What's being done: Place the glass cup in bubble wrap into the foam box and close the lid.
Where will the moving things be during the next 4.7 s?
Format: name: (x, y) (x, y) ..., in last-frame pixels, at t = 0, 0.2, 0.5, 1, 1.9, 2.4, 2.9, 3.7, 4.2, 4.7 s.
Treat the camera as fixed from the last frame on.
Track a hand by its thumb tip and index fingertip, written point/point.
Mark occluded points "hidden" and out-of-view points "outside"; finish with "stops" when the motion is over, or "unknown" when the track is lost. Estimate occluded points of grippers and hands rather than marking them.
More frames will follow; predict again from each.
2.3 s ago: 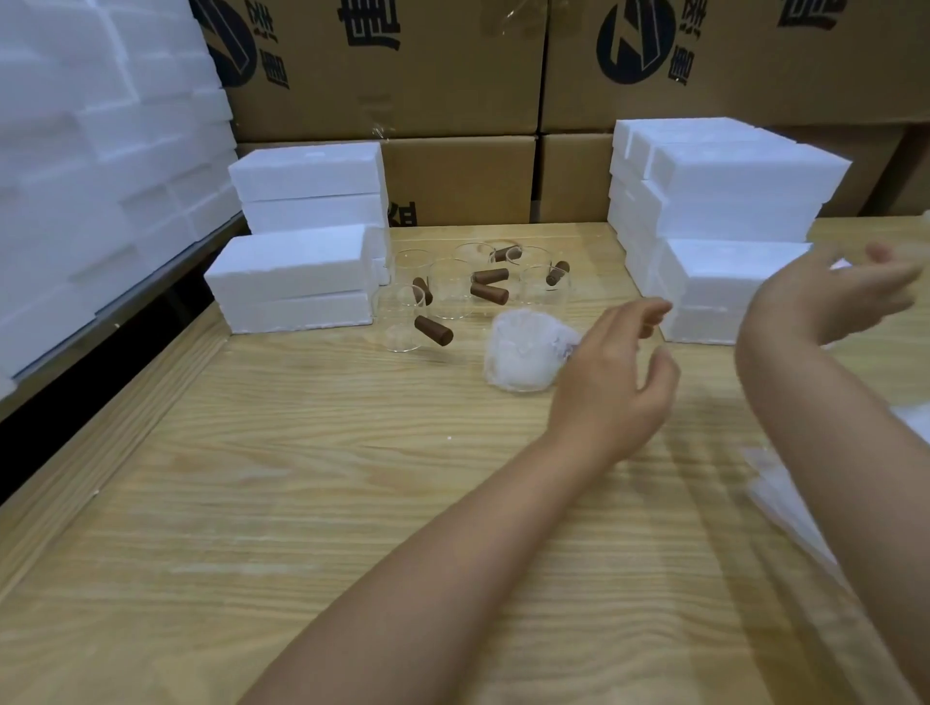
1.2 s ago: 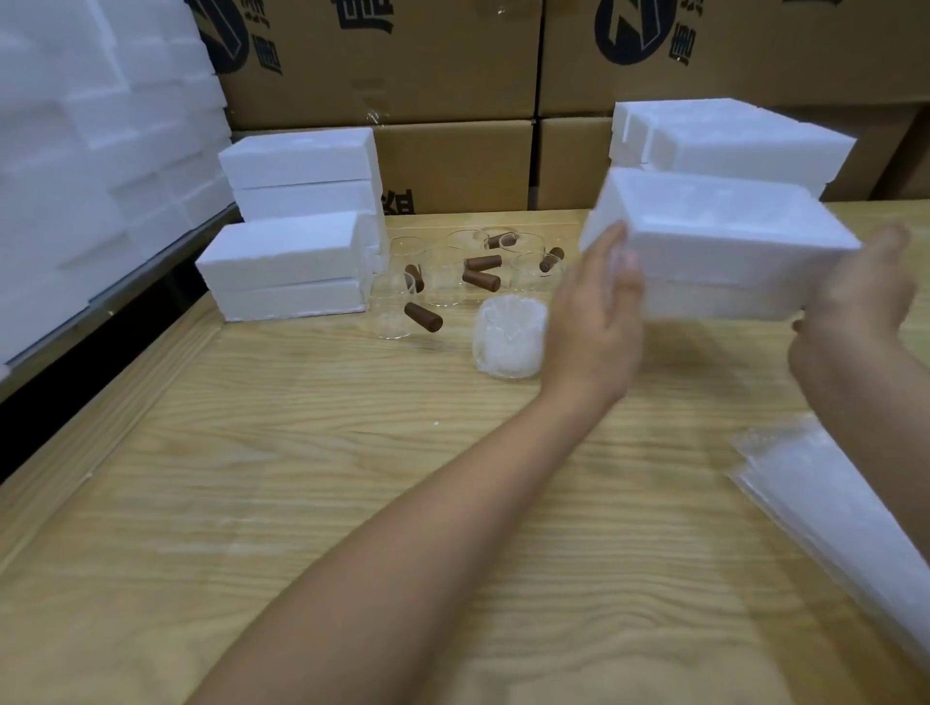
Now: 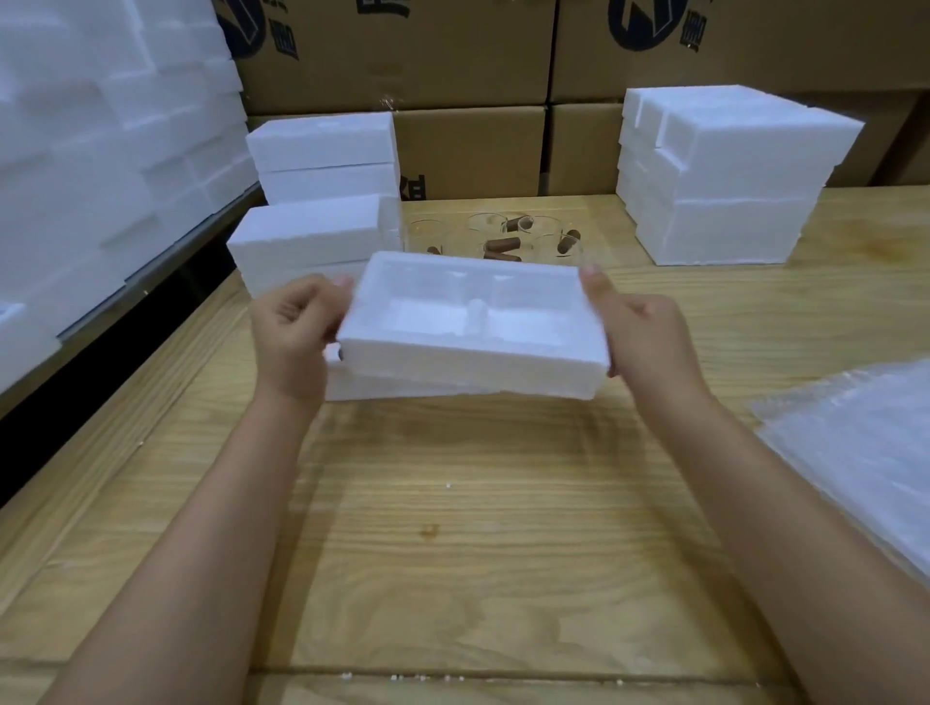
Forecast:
white foam box base: (472, 323) (576, 363) (588, 419) (571, 428) stops
bubble-wrapped glass cup: (551, 302) (551, 302) (551, 302) (551, 302) (550, 273) (536, 288) (534, 273) (536, 299) (532, 309) (537, 377)
left hand: (353, 284)/(349, 327) (452, 317)/(424, 354) (474, 394)/(443, 402) (460, 292)/(448, 321) (509, 254)/(517, 230) (487, 256)/(513, 290) (495, 263)/(510, 228) (489, 338)/(488, 313) (495, 332)/(495, 288) (524, 400)/(547, 334)
right hand: (582, 261)/(588, 350) (652, 303)/(654, 335) (648, 361)/(655, 370) (622, 285)/(631, 273) (607, 248)/(599, 272) (594, 264)/(615, 283) (586, 267)/(583, 289) (601, 319)/(596, 293) (600, 312)/(590, 304) (597, 384)/(591, 374)

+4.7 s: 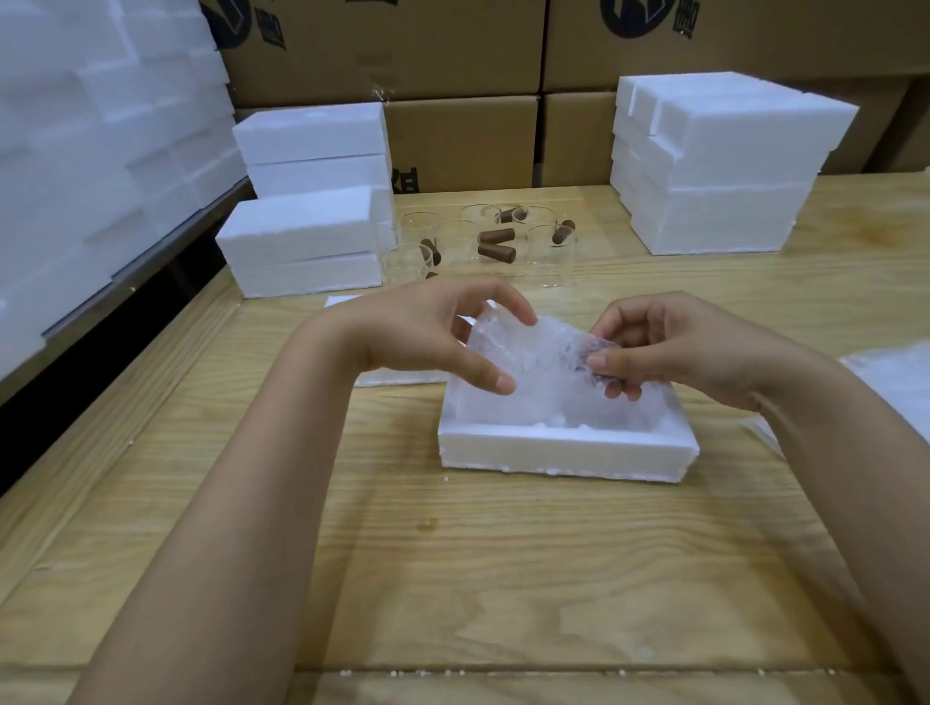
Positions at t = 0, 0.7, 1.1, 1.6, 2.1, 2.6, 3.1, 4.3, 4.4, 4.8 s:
white foam box base: (567, 429) (567, 429) (567, 429) (567, 429) (567, 429) (567, 429) (567, 429) (563, 442) (564, 441) (550, 393)
white foam box lid: (400, 356) (400, 356) (400, 356) (414, 329) (507, 255) (587, 299) (569, 349) (566, 361) (566, 360) (554, 319)
bubble-wrapped glass cup: (533, 366) (529, 379) (517, 379) (517, 379) (517, 379) (517, 379) hidden hidden hidden hidden
left hand: (521, 390)/(543, 323) (505, 414)/(519, 354) (429, 295)/(426, 262) (359, 290)/(346, 316) (377, 201)/(392, 217) (498, 343)/(459, 267) (493, 385)/(469, 329) (482, 456)/(477, 328) (481, 455)/(476, 329) (456, 415)/(456, 277)
right hand: (594, 372)/(588, 363) (567, 386)/(574, 381) (599, 278)/(597, 308) (491, 278)/(501, 304) (644, 200)/(622, 224) (729, 260)/(700, 237) (666, 348)/(641, 309) (631, 486)/(634, 327) (628, 480)/(633, 327) (642, 413)/(618, 282)

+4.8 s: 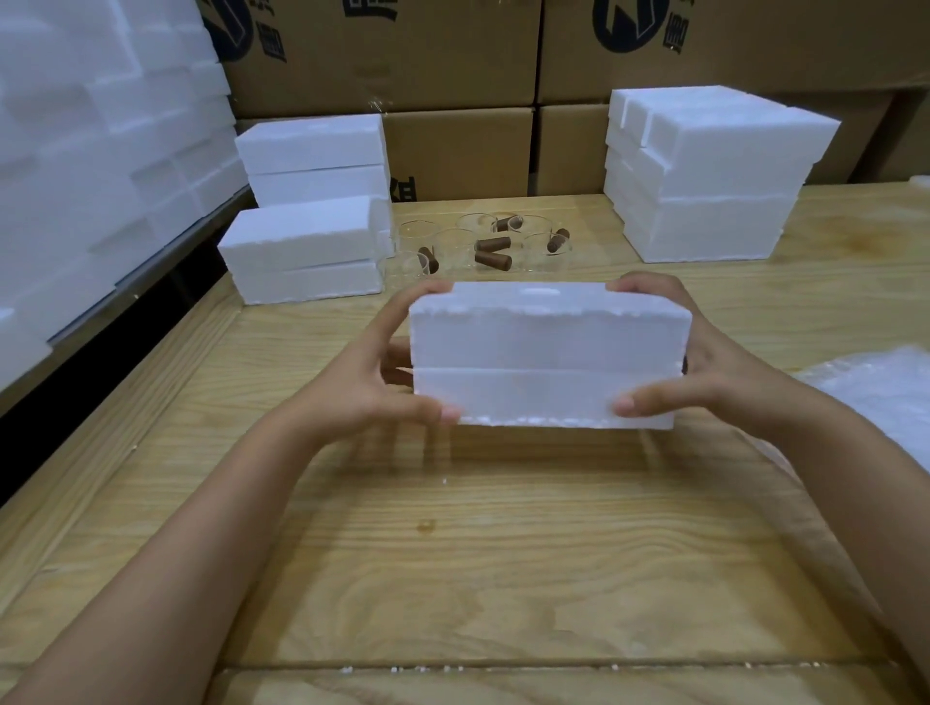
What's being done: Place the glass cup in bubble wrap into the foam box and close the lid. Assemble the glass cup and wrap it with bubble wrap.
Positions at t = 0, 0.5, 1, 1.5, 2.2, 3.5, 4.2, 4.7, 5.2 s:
white foam box base: (545, 397) (516, 369) (426, 292) (281, 204) (287, 213) stops
white foam box lid: (548, 326) (514, 307) (435, 227) (273, 157) (281, 166) stops
glass cup with wooden handle: (407, 273) (407, 273) (407, 273) (407, 273) (407, 273) (410, 280) (524, 317) (522, 313) (523, 321)
left hand: (454, 418)/(454, 286) (424, 392)/(437, 278) (371, 326)/(321, 185) (241, 233)/(181, 134) (246, 239)/(211, 153) (429, 294)/(364, 236) (556, 339)/(499, 280) (550, 344)/(515, 288) (526, 351)/(533, 277)
right hand: (633, 416)/(610, 290) (602, 380)/(562, 290) (503, 321)/(509, 188) (333, 210)/(325, 122) (332, 226)/(362, 128) (557, 311)/(542, 303) (576, 301)/(566, 311) (571, 278)/(553, 292) (520, 281)/(547, 311)

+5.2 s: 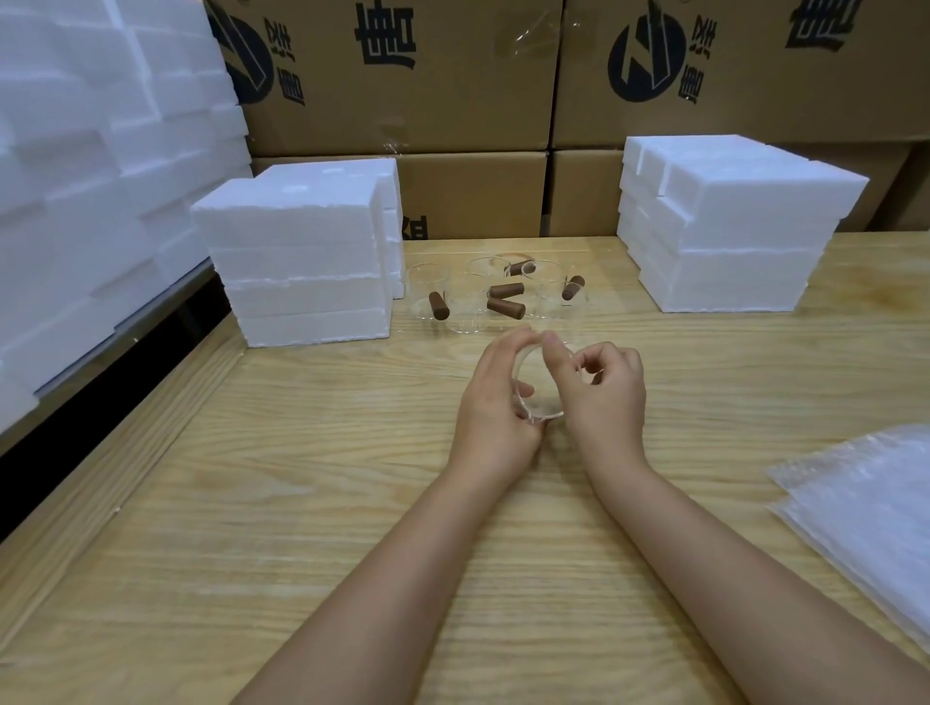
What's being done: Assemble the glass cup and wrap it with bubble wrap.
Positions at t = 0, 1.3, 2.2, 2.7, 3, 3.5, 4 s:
glass cup with wooden handle: (539, 381) (538, 378) (533, 373) (516, 361) (522, 361) (543, 363) (544, 364)
left hand: (541, 410)/(550, 335) (540, 416)/(534, 337) (559, 413)/(531, 334) (556, 393)/(515, 333) (563, 386)/(496, 309) (581, 404)/(530, 296) (570, 401)/(550, 326)
right hand: (537, 339)/(564, 370) (523, 423)/(558, 370) (559, 344)/(550, 372) (539, 370)/(553, 334) (584, 356)/(591, 345) (613, 333)/(595, 359) (573, 323)/(576, 338)

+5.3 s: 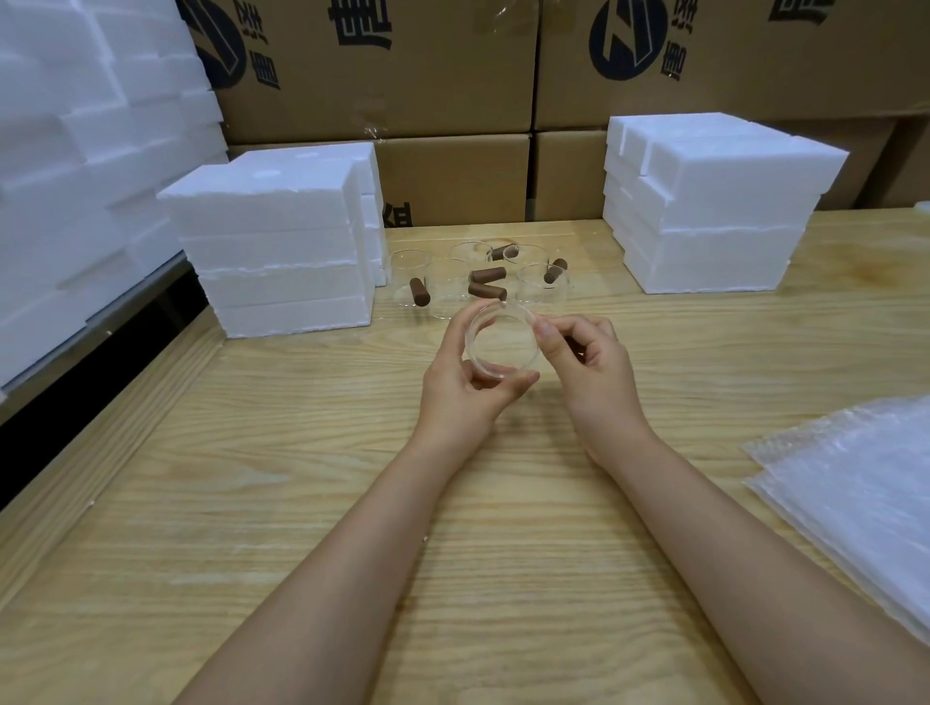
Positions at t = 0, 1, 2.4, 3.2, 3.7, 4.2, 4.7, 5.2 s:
glass cup with wooden handle: (504, 342) (532, 354) (519, 350) (506, 338) (502, 331) (514, 317) (519, 320) (526, 318)
left hand: (535, 377)/(501, 304) (542, 388)/(536, 312) (555, 383)/(521, 308) (471, 316)/(507, 328) (479, 329)/(503, 325) (493, 332)/(503, 311) (507, 340)/(500, 302) (529, 341)/(507, 296)
right hand: (529, 324)/(524, 320) (556, 309)/(558, 345) (582, 319)/(550, 329) (558, 325)/(570, 311) (494, 341)/(545, 334) (549, 317)/(531, 338) (505, 334)/(555, 314) (555, 317)/(538, 309)

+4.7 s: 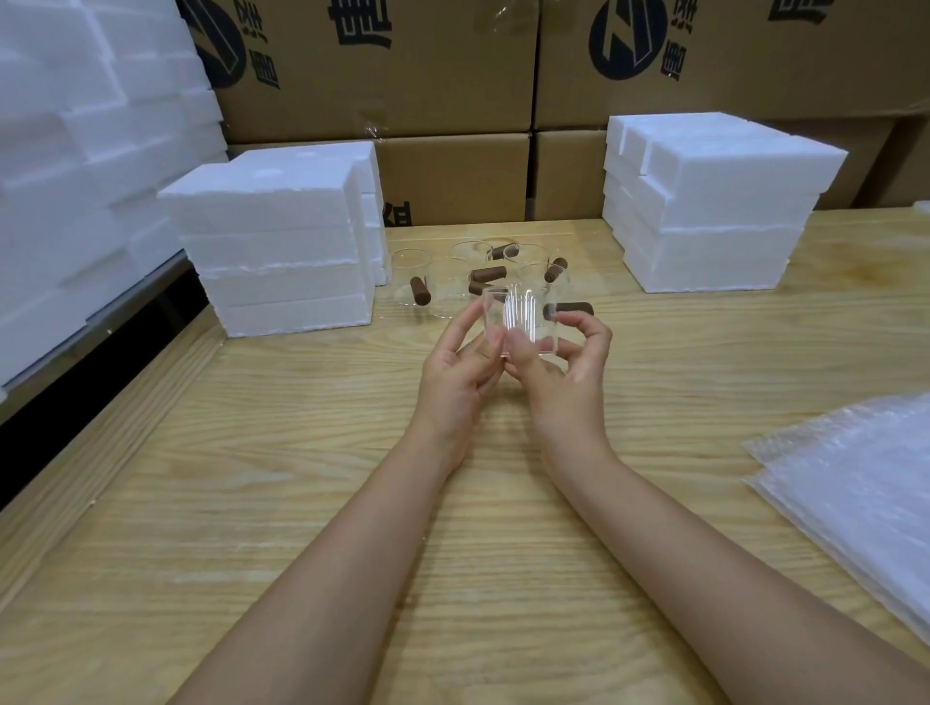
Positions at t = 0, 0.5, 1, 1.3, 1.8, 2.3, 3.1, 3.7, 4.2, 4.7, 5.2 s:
glass cup with wooden handle: (520, 318) (528, 316) (530, 317) (545, 306) (530, 311) (549, 309) (532, 320) (515, 339) (511, 353) (524, 347) (526, 349)
left hand: (508, 339)/(501, 300) (530, 340)/(509, 294) (531, 346)/(500, 292) (518, 343)/(499, 325) (524, 345)/(512, 321) (505, 329)/(504, 313) (519, 335)/(513, 328) (523, 330)/(529, 342) (524, 336)/(507, 354) (560, 377)/(508, 337) (552, 376)/(511, 335)
right hand: (506, 332)/(556, 313) (556, 315)/(540, 308) (530, 317)/(551, 316) (579, 302)/(538, 311) (576, 296)/(552, 312) (578, 299)/(540, 316) (557, 299)/(546, 297) (540, 318)/(506, 327) (560, 321)/(555, 328) (609, 304)/(576, 350) (609, 308)/(594, 356)

